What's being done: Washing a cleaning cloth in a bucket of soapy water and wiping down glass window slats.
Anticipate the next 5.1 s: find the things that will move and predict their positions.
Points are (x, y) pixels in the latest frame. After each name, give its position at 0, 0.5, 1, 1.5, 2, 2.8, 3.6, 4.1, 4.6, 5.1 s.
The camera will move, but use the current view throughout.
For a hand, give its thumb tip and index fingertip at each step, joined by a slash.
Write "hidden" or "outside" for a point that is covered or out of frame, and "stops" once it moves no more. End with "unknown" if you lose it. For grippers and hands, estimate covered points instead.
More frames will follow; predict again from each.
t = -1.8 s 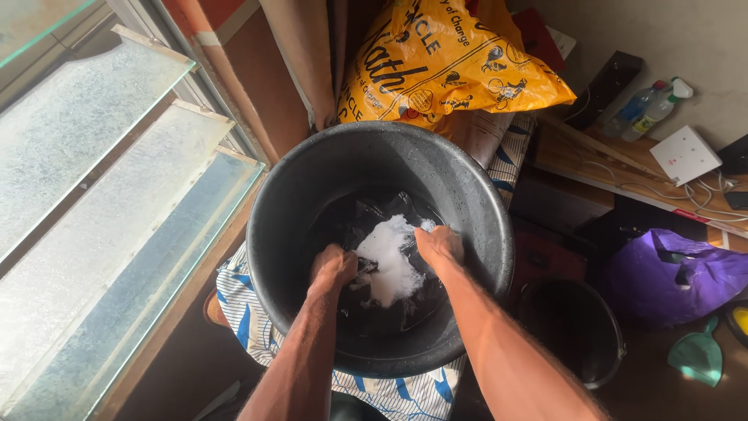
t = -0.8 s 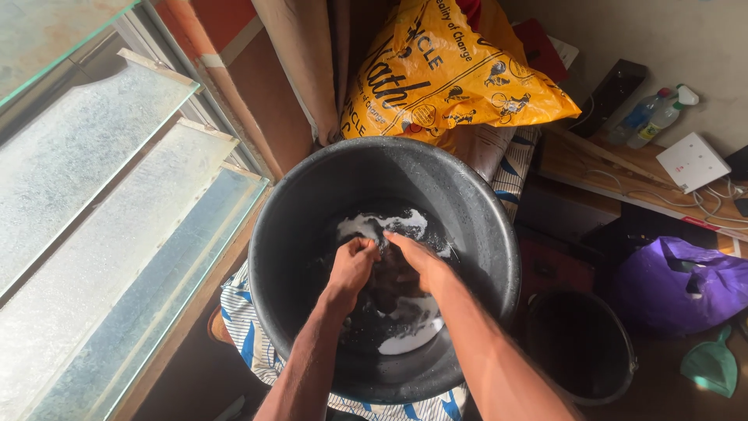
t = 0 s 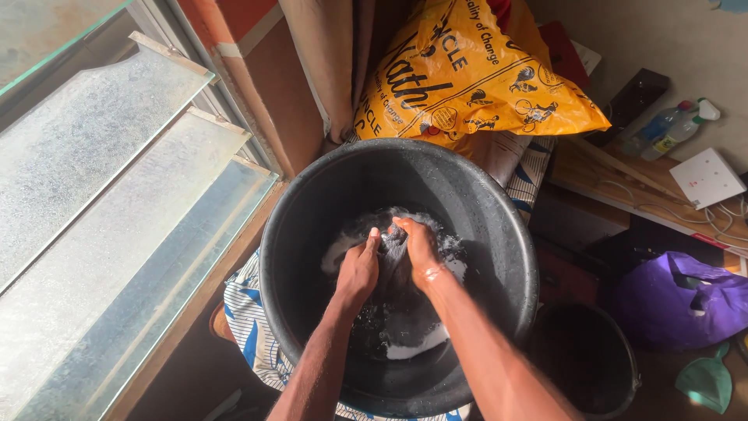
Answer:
dark grey cleaning cloth: (394, 263) (382, 272) (393, 260) (404, 238) (385, 281) (417, 243) (398, 266) (387, 287) (366, 279) (356, 280)
left hand: (375, 230)/(380, 249) (371, 242)/(365, 247) (369, 226)/(373, 246) (366, 228)/(369, 253) (370, 249)/(362, 252) (407, 241)/(407, 262) (329, 225)/(361, 236) (381, 236)/(377, 242) (377, 246)/(359, 254) (343, 244)/(343, 247)
right hand: (401, 219)/(392, 232) (379, 269)/(392, 234) (383, 235)/(385, 238) (449, 212)/(456, 223) (386, 298)/(376, 270) (425, 248)/(416, 238) (390, 255)/(372, 251) (388, 258)/(355, 278) (355, 309)/(368, 275) (364, 290)/(370, 288)

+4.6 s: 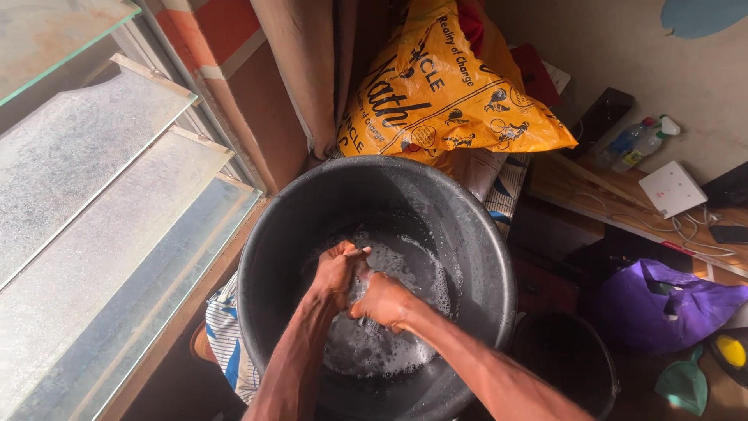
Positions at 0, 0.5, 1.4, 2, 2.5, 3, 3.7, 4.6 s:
dark grey cleaning cloth: (358, 284) (348, 286) (361, 292) (349, 280) (372, 248) (392, 255) (367, 308) (391, 287)
left hand: (368, 251)/(350, 259) (334, 251)/(335, 254) (375, 245)/(387, 231) (351, 238)/(345, 232) (371, 243)/(368, 235) (371, 263)/(365, 245) (357, 273)/(360, 264) (375, 239)/(404, 260)
right hand: (348, 314)/(360, 280) (356, 295)/(362, 293) (350, 308)/(360, 306) (337, 299)/(355, 292) (383, 251)/(369, 253) (430, 243)/(421, 241) (379, 362)/(379, 357) (393, 246)/(375, 261)

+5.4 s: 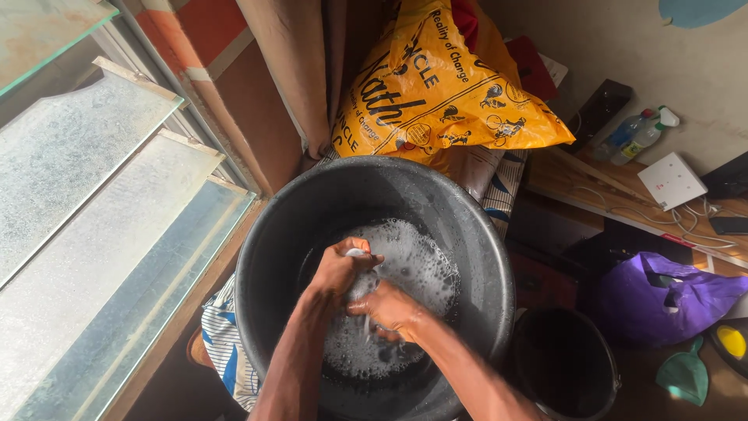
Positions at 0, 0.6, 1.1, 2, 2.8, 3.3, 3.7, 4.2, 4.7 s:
dark grey cleaning cloth: (365, 281) (375, 279) (369, 272) (374, 267) (300, 302) (298, 271) (198, 226) (102, 169) hidden
left hand: (378, 261)/(366, 254) (367, 246)/(365, 255) (336, 244)/(349, 255) (310, 282)/(299, 267) (290, 268)/(290, 228) (219, 253)/(196, 226) (148, 198)/(160, 203) (8, 66)/(60, 132) unknown
right hand: (348, 308)/(354, 314) (382, 272)/(372, 279) (412, 237)/(399, 235) (403, 226)/(387, 204) (351, 233)/(336, 213) (322, 221)/(334, 252) (167, 105)/(161, 169) (188, 147)/(195, 128) unknown

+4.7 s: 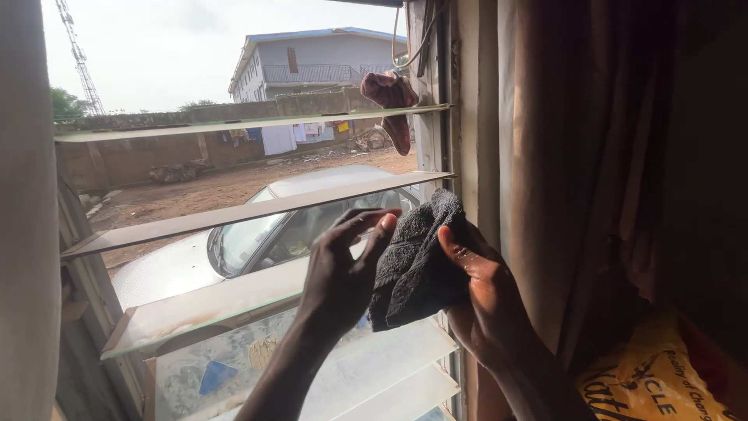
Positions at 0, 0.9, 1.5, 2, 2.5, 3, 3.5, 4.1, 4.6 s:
dark grey cleaning cloth: (418, 263) (411, 65) (370, 83) (370, 120) (316, 116) (370, 121) (423, 133) (411, 114) (424, 119)
frosted glass window slat: (257, 122) (247, 114) (251, 119) (241, 118) (248, 120) (233, 117) (239, 113) (235, 116) (239, 104)
left hand: (389, 220)/(396, 214) (143, 108)/(153, 118) (168, 132)/(179, 133) (166, 135)/(178, 136) (164, 135)/(178, 147) (198, 140)/(214, 163) (271, 137)/(259, 123) (273, 140)/(265, 122) (273, 135)/(264, 118)
right hand: (452, 234)/(432, 222) (432, 20)/(434, 14) (361, 64)/(362, 61) (366, 107)/(378, 114) (295, 110)/(300, 91) (356, 107)/(351, 91) (411, 110)/(426, 96) (387, 103)/(396, 89) (405, 100)/(420, 90)

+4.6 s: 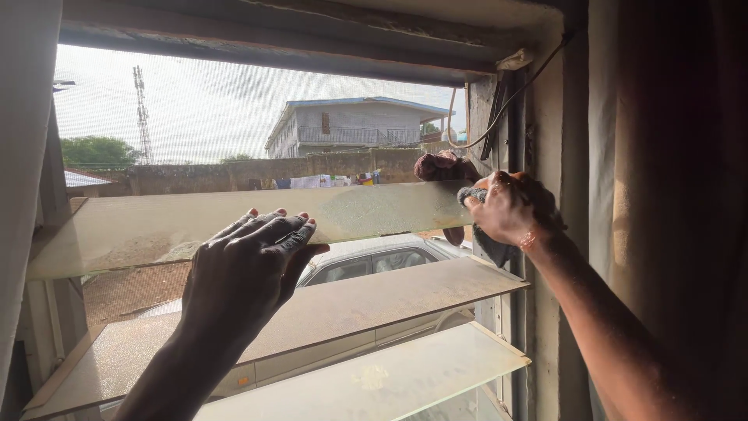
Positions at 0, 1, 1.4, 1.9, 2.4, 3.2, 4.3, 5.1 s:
dark grey cleaning cloth: (485, 225) (392, 252) (486, 227) (390, 197) (446, 195) (399, 228) (415, 237) (396, 245)
frosted glass window slat: (286, 219) (297, 216) (297, 216) (300, 212) (302, 217) (305, 216) (321, 218) (314, 220)
left hand: (320, 252)/(311, 230) (326, 248)/(311, 222) (248, 292)/(251, 296) (124, 231)/(133, 236) (123, 252)/(129, 243) (149, 245)/(159, 244) (153, 250)/(152, 243) (158, 250)/(153, 244)
right hand: (465, 204)/(480, 191) (385, 213)/(392, 192) (476, 204)/(490, 187) (382, 204)/(385, 185) (428, 189)/(439, 180) (375, 197)/(377, 181) (433, 246)/(411, 222) (413, 249)/(394, 227)

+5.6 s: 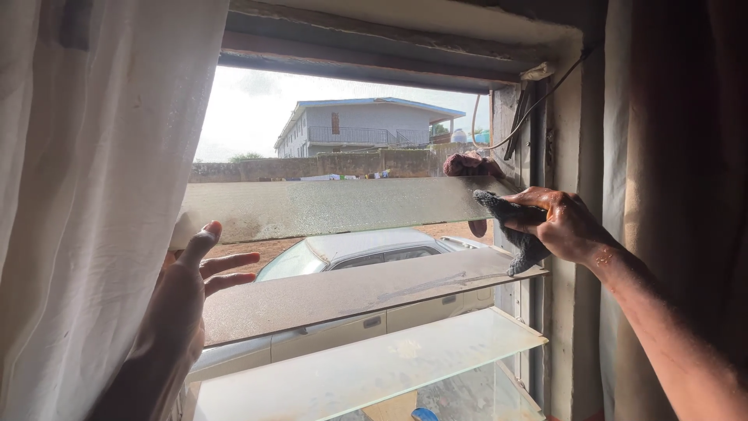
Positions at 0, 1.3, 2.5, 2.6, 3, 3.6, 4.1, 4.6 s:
dark grey cleaning cloth: (514, 227) (470, 199) (508, 195) (489, 184) (388, 178) (489, 207) (494, 194) (508, 213)
frosted glass window slat: (345, 205) (331, 197) (337, 197) (336, 196) (342, 199) (340, 201) (351, 200) (351, 202)
left hand: (214, 232)/(198, 228) (210, 219)/(193, 223) (209, 218)/(189, 214) (208, 218)/(190, 215) (204, 222)/(204, 224) (203, 220)/(203, 228) (208, 223)/(212, 238) (215, 223)/(217, 231)
right hand: (503, 222)/(498, 199) (483, 194)/(449, 176) (484, 174)/(486, 154) (474, 176)/(475, 155) (401, 181)/(373, 167) (493, 179)/(503, 166) (494, 172)/(501, 156) (505, 183)/(515, 176)

